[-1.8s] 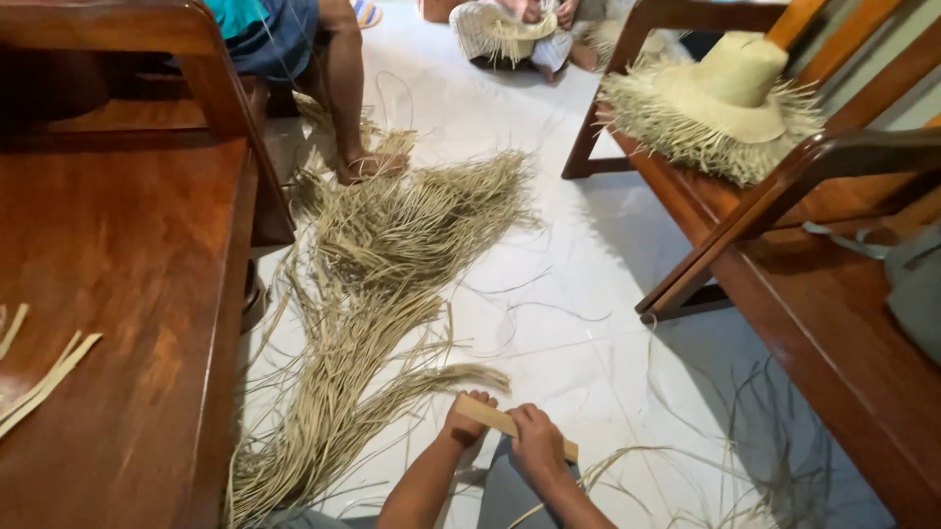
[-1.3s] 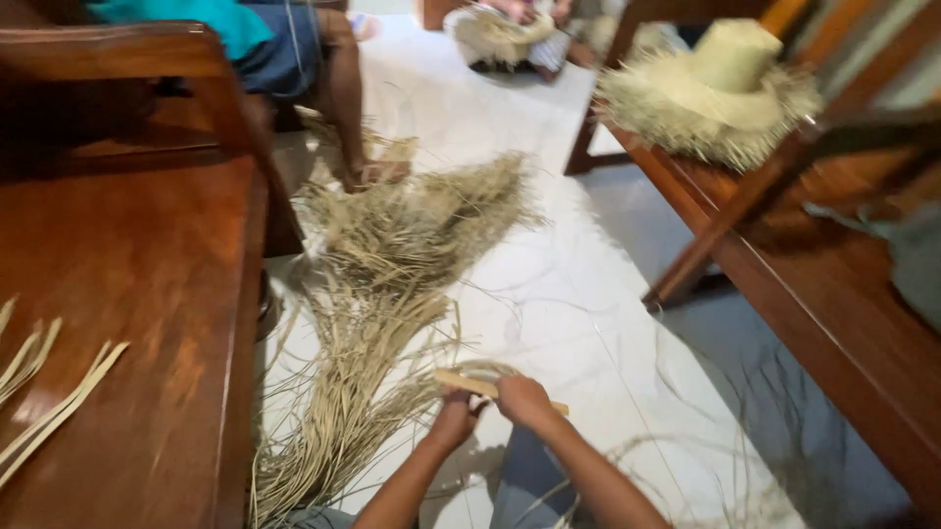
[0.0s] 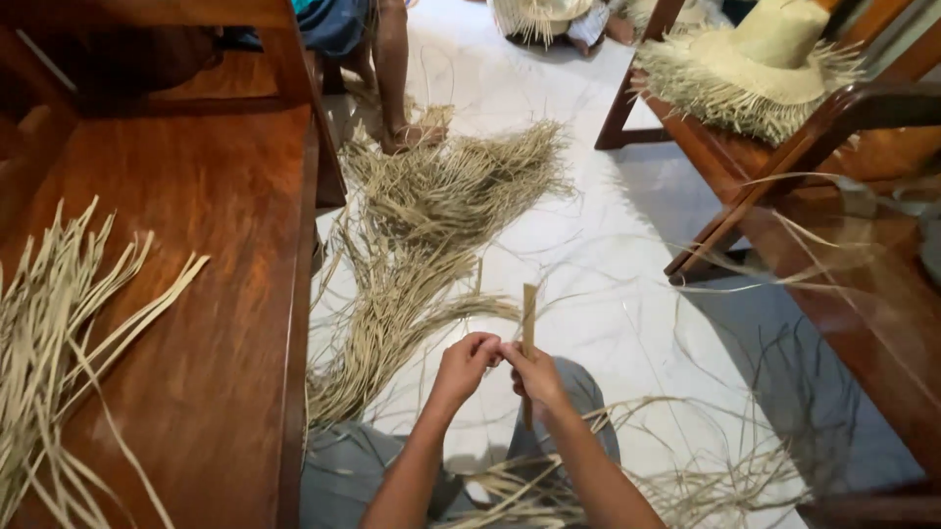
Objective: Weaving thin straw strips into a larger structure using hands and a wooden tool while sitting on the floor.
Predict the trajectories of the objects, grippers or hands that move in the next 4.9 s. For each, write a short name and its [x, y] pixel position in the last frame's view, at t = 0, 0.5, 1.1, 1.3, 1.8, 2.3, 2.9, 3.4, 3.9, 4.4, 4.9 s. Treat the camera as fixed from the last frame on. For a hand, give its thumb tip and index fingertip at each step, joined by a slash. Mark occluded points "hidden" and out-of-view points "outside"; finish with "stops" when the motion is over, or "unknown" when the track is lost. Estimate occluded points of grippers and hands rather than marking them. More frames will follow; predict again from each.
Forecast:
flat bamboo stick: [528, 353] [540, 346] [537, 360] [537, 363] [544, 359] [547, 350] [567, 271] [555, 269] [556, 281] stops
small bunch of thin straw strips: [503, 347] [513, 357] [513, 365] [513, 365] [521, 368] [518, 339] [529, 275] [518, 280] [519, 303] [520, 285] [527, 291]
left hand: [495, 341]/[499, 343] [500, 361]/[511, 366] [515, 369]/[512, 378] [509, 372]/[514, 384] [518, 382]/[511, 381] [521, 373]/[513, 374] [523, 304]/[522, 309] [510, 290]/[507, 304] [512, 302]/[525, 317] [529, 305]/[518, 297] [525, 303]/[525, 303]
right hand: [504, 346]/[506, 354] [510, 345]/[515, 351] [517, 356]/[512, 360] [521, 367]/[512, 366] [517, 356]/[522, 360] [510, 357]/[522, 343] [534, 272]/[532, 284] [526, 275]/[527, 278] [524, 285]/[525, 287] [532, 277]/[525, 283] [525, 291]/[530, 293]

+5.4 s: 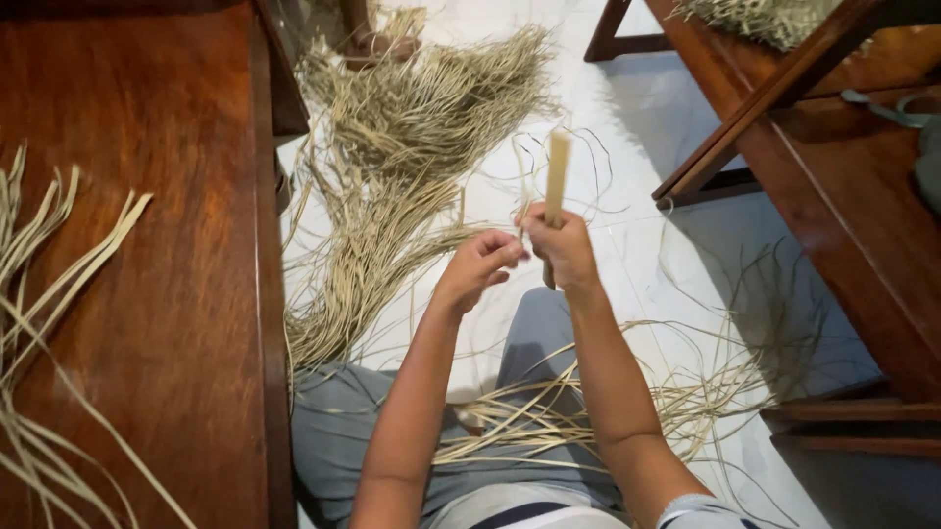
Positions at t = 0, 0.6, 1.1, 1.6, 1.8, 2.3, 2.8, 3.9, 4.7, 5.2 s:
flat bamboo stick: [554, 210] [546, 236] [546, 237] [548, 236] [550, 231] [553, 236] [554, 236] [555, 237] [787, 119] [521, 193]
small bunch of thin straw strips: [522, 223] [515, 233] [518, 249] [514, 248] [517, 245] [515, 251] [521, 253] [517, 255] [450, 295] [458, 230]
left hand: [521, 246]/[518, 247] [517, 257]/[504, 243] [521, 270]/[512, 262] [518, 252]/[523, 266] [516, 255]/[510, 255] [513, 250]/[516, 263] [525, 263]/[516, 258] [519, 254]/[526, 263] [430, 318]/[438, 317] [456, 248]/[454, 260]
right hand: [523, 224]/[528, 222] [514, 248]/[521, 248] [518, 250]/[525, 252] [505, 238]/[518, 246] [515, 237]/[526, 244] [517, 243]/[529, 251] [521, 241]/[525, 248] [513, 240]/[518, 248] [790, 82]/[794, 76] [499, 207]/[498, 218]

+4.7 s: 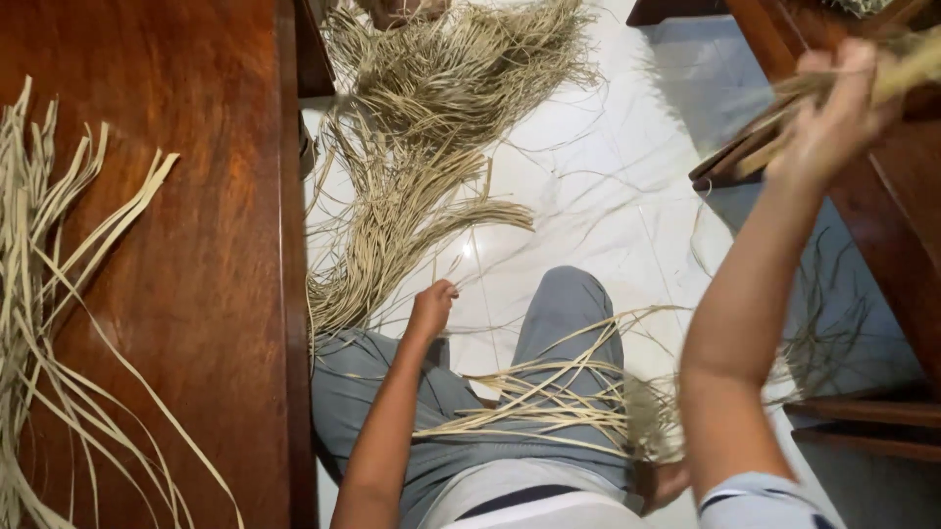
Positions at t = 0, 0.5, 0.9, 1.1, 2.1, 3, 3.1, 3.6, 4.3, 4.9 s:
flat bamboo stick: [853, 100] [550, 170] [480, 187] [478, 188] [621, 223] [729, 15] [730, 20] [491, 162] [505, 169] [503, 177]
small bunch of thin straw strips: [470, 272] [482, 205] [466, 208] [466, 209] [420, 131] [447, 156] [448, 156] [472, 163] [476, 170] [472, 179]
left hand: [448, 293]/[456, 293] [479, 223]/[476, 236] [472, 226]/[471, 228] [471, 232]/[472, 232] [331, 215]/[311, 242] [446, 184]/[449, 195] [448, 181]/[454, 186] [487, 200]/[489, 203] [497, 191]/[493, 207] [491, 211]/[484, 220]
right hand: [861, 57]/[867, 50] [527, 183]/[525, 194] [461, 193]/[488, 204] [461, 192]/[488, 205] [611, 223]/[627, 232] [737, 4]/[724, 17] [678, 13]/[658, 59] [470, 166]/[497, 185] [474, 169]/[500, 176] [468, 184]/[484, 193]

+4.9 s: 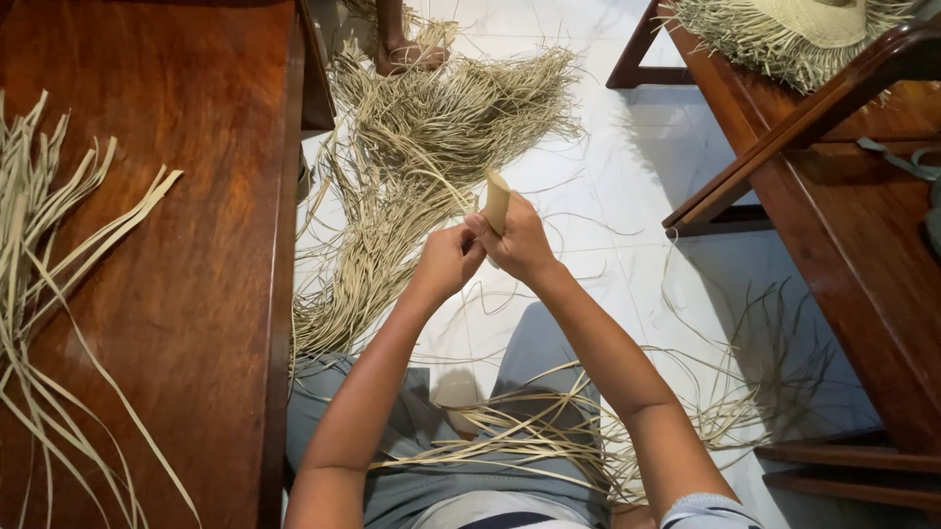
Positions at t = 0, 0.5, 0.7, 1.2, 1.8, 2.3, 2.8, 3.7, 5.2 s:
flat bamboo stick: [497, 213] [487, 217] [487, 222] [517, 189] [651, 276] [665, 178] [500, 188] [730, 271] [506, 137]
small bunch of thin straw strips: [468, 215] [464, 216] [466, 225] [496, 232] [359, 224] [491, 229] [480, 201] [481, 185] [486, 157]
left hand: [484, 244]/[477, 253] [483, 248]/[471, 258] [484, 250]/[473, 262] [497, 248]/[496, 259] [53, 203]/[85, 221] [482, 239]/[482, 240] [482, 219]/[475, 226] [271, 116]/[267, 135] [485, 175]/[477, 184]
right hand: [465, 219]/[479, 227] [459, 222]/[481, 239] [463, 220]/[491, 244] [502, 181]/[513, 213] [641, 258]/[650, 281] [638, 169]/[619, 180] [479, 185]/[505, 213] [727, 258]/[730, 283] [479, 132]/[513, 160]

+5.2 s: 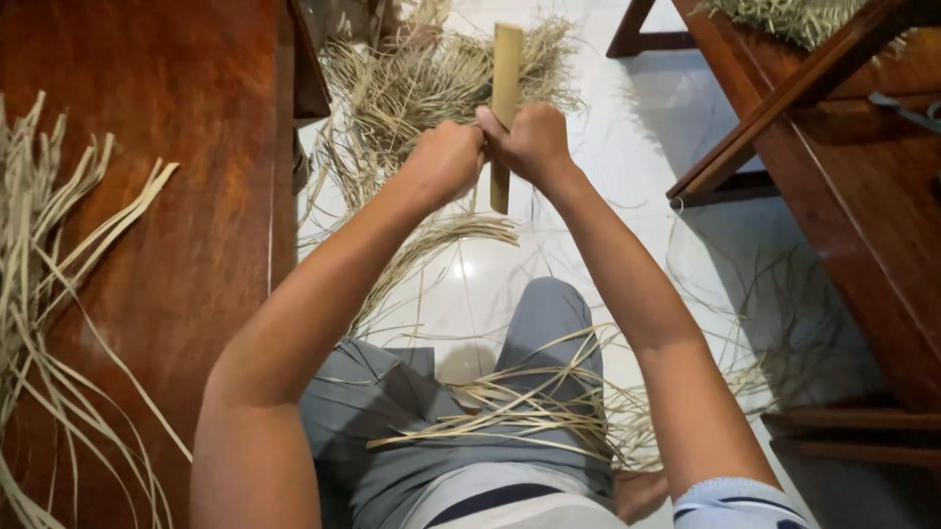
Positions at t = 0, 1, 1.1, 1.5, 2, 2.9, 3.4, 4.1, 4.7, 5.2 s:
flat bamboo stick: [503, 118] [605, 104] [535, 109] [467, 135] [630, 202] [465, 136] [507, 105] [669, 149] [463, 151] [522, 146]
small bunch of thin straw strips: [484, 140] [466, 164] [481, 167] [458, 159] [474, 168] [454, 154] [477, 157] [388, 97] [448, 169] [472, 180]
left hand: [483, 158]/[476, 168] [455, 163]/[456, 163] [467, 171]/[470, 170] [457, 176]/[453, 184] [317, 140]/[319, 140] [449, 170]/[446, 173] [462, 182]/[452, 200] [298, 138]/[295, 115] [442, 185]/[446, 190] [440, 209]/[452, 225]
right hand: [474, 113]/[512, 141] [579, 101]/[572, 87] [498, 111]/[485, 104] [444, 135]/[476, 159] [633, 186]/[635, 205] [439, 131]/[472, 156] [496, 93]/[507, 127] [660, 152]/[669, 146] [436, 148]/[475, 170] [503, 147]/[515, 160]

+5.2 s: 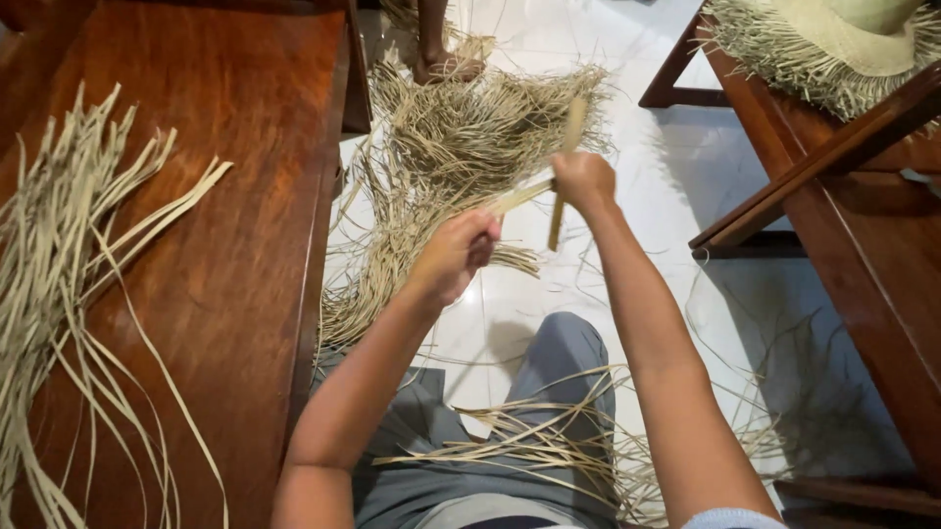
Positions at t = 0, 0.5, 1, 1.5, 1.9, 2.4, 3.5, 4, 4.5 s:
flat bamboo stick: [566, 172] [651, 235] [589, 207] [557, 217] [584, 199] [723, 250] [656, 207] [654, 201] [542, 243]
small bunch of thin straw strips: [518, 197] [500, 223] [529, 207] [540, 234] [540, 242] [428, 259] [488, 270] [511, 277] [512, 272]
left hand: [491, 218]/[500, 234] [284, 212]/[302, 212] [530, 189]/[558, 195] [548, 240]/[553, 252] [522, 257]/[535, 279] [430, 273]/[447, 289] [493, 274]/[508, 295] [521, 292]/[522, 302] [525, 279]/[526, 296]
right hand: [548, 171]/[556, 184] [646, 224]/[648, 243] [566, 199]/[603, 221] [540, 205]/[565, 236] [564, 189]/[589, 213] [721, 249]/[724, 254] [642, 189]/[653, 200] [637, 191]/[613, 205] [519, 236]/[554, 250]

